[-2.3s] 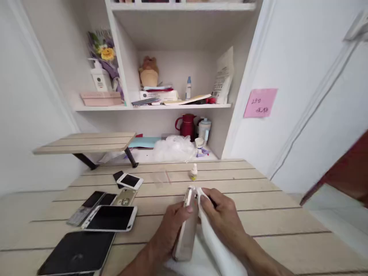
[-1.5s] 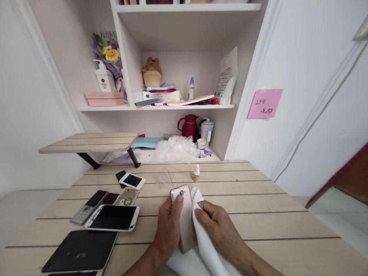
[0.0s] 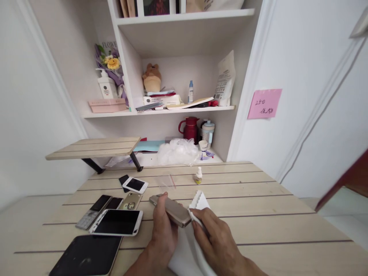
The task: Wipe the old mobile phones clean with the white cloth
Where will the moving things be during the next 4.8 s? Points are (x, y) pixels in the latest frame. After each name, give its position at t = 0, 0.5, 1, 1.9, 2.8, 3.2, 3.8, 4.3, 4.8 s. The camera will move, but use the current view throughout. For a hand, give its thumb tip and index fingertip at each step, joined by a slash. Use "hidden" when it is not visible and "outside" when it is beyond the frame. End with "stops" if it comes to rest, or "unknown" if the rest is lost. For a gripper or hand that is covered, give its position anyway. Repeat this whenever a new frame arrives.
gold keypad mobile phone: (172, 210) (173, 210) (176, 209) (174, 202) (178, 199) stops
white cleaning cloth: (193, 242) (191, 227) (192, 224) (193, 230) (192, 235) stops
left hand: (169, 194)/(171, 202) (170, 194)/(171, 202) (174, 202)/(169, 195) (166, 191)/(174, 191) (178, 194)/(173, 192) (180, 195)/(175, 191) (180, 194)/(175, 188) (187, 200)/(158, 181) (179, 193)/(159, 181)
right hand: (198, 227)/(189, 215) (198, 226)/(189, 214) (199, 220)/(190, 212) (203, 218)/(196, 210) (204, 209)/(197, 206) (204, 211)/(197, 207) (204, 212)/(196, 208) (201, 213)/(196, 216) (201, 212)/(193, 212)

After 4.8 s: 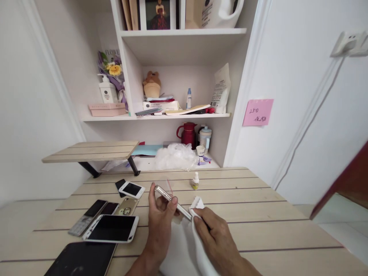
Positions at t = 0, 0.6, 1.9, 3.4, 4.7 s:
gold keypad mobile phone: (174, 203) (172, 213) (187, 229) (175, 223) (181, 230)
white cleaning cloth: (188, 244) (186, 248) (180, 245) (188, 226) (202, 244)
left hand: (176, 198)/(156, 186) (163, 196)/(180, 200) (183, 204)/(192, 224) (176, 197)/(192, 205) (182, 206)/(192, 211)
right hand: (197, 217)/(189, 217) (193, 234)/(183, 222) (186, 253)/(176, 243) (189, 243)/(177, 236) (206, 210)/(198, 204)

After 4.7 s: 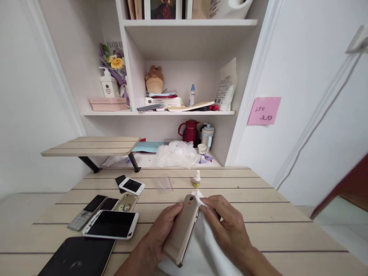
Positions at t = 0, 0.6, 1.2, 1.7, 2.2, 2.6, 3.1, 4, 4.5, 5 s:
gold keypad mobile phone: (182, 228) (183, 226) (183, 221) (185, 224) (181, 216) (174, 209) (166, 217) (166, 214) (176, 221) (184, 235)
white cleaning cloth: (204, 244) (203, 246) (204, 249) (208, 251) (200, 255) (190, 256) (187, 258) (184, 248) (188, 232) (198, 248)
left hand: (184, 204)/(193, 210) (185, 202)/(194, 213) (181, 198)/(196, 206) (184, 199)/(196, 206) (178, 198)/(180, 200) (166, 192)/(178, 195) (159, 197)/(164, 199) (158, 193)/(169, 198) (176, 198)/(181, 203) (189, 206)/(188, 199)
right hand: (209, 210)/(201, 203) (205, 215)/(197, 206) (201, 213)/(196, 207) (203, 206)/(200, 201) (193, 216)/(195, 227) (187, 230)/(191, 241) (182, 238)/(189, 246) (188, 233)/(189, 238) (185, 254)/(176, 254) (196, 226)/(188, 220)

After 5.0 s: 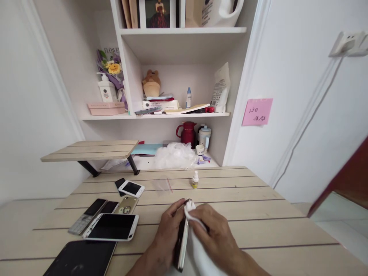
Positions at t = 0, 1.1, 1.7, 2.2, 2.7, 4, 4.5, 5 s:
gold keypad mobile phone: (183, 235) (180, 233) (181, 235) (179, 231) (181, 231) hidden (165, 209) (168, 210)
white cleaning cloth: (195, 245) (206, 244) (205, 243) (205, 243) (200, 246) (185, 247) (187, 227) (184, 230)
left hand: (187, 206)/(186, 199) (192, 216)/(191, 200) (195, 218)/(191, 199) (183, 204)/(193, 204) (174, 198)/(183, 208) unknown
right hand: (194, 224)/(186, 219) (200, 203)/(194, 206) (202, 206)/(196, 210) (198, 207)/(195, 215) (192, 217)/(190, 226) (182, 238)/(186, 243) (191, 224)/(191, 222) (190, 227)/(183, 216)

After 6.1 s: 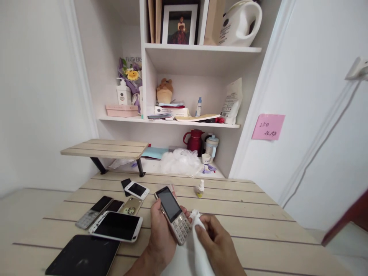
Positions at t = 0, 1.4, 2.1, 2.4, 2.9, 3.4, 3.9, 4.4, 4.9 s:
gold keypad mobile phone: (174, 215) (188, 225) (191, 244) (192, 231) (190, 230) (191, 242) (193, 247) (192, 245) (194, 241)
white cleaning cloth: (194, 249) (197, 254) (208, 254) (186, 253) (184, 255) (203, 258) (209, 260) (205, 260) (213, 259)
left hand: (162, 197)/(177, 198) (189, 209)/(193, 220) (191, 211)/(206, 229) (187, 209)/(199, 223) (188, 208)/(194, 228) (193, 211)/(206, 233) (196, 213)/(207, 237) (195, 213)/(205, 236) (191, 211)/(204, 230)
right hand: (195, 228)/(196, 231) (198, 237)/(190, 229) (207, 226)/(199, 217) (194, 252)/(184, 243) (192, 257)/(181, 248) (204, 234)/(194, 222) (210, 225)/(201, 215) (204, 234)/(194, 225) (210, 217)/(209, 207)

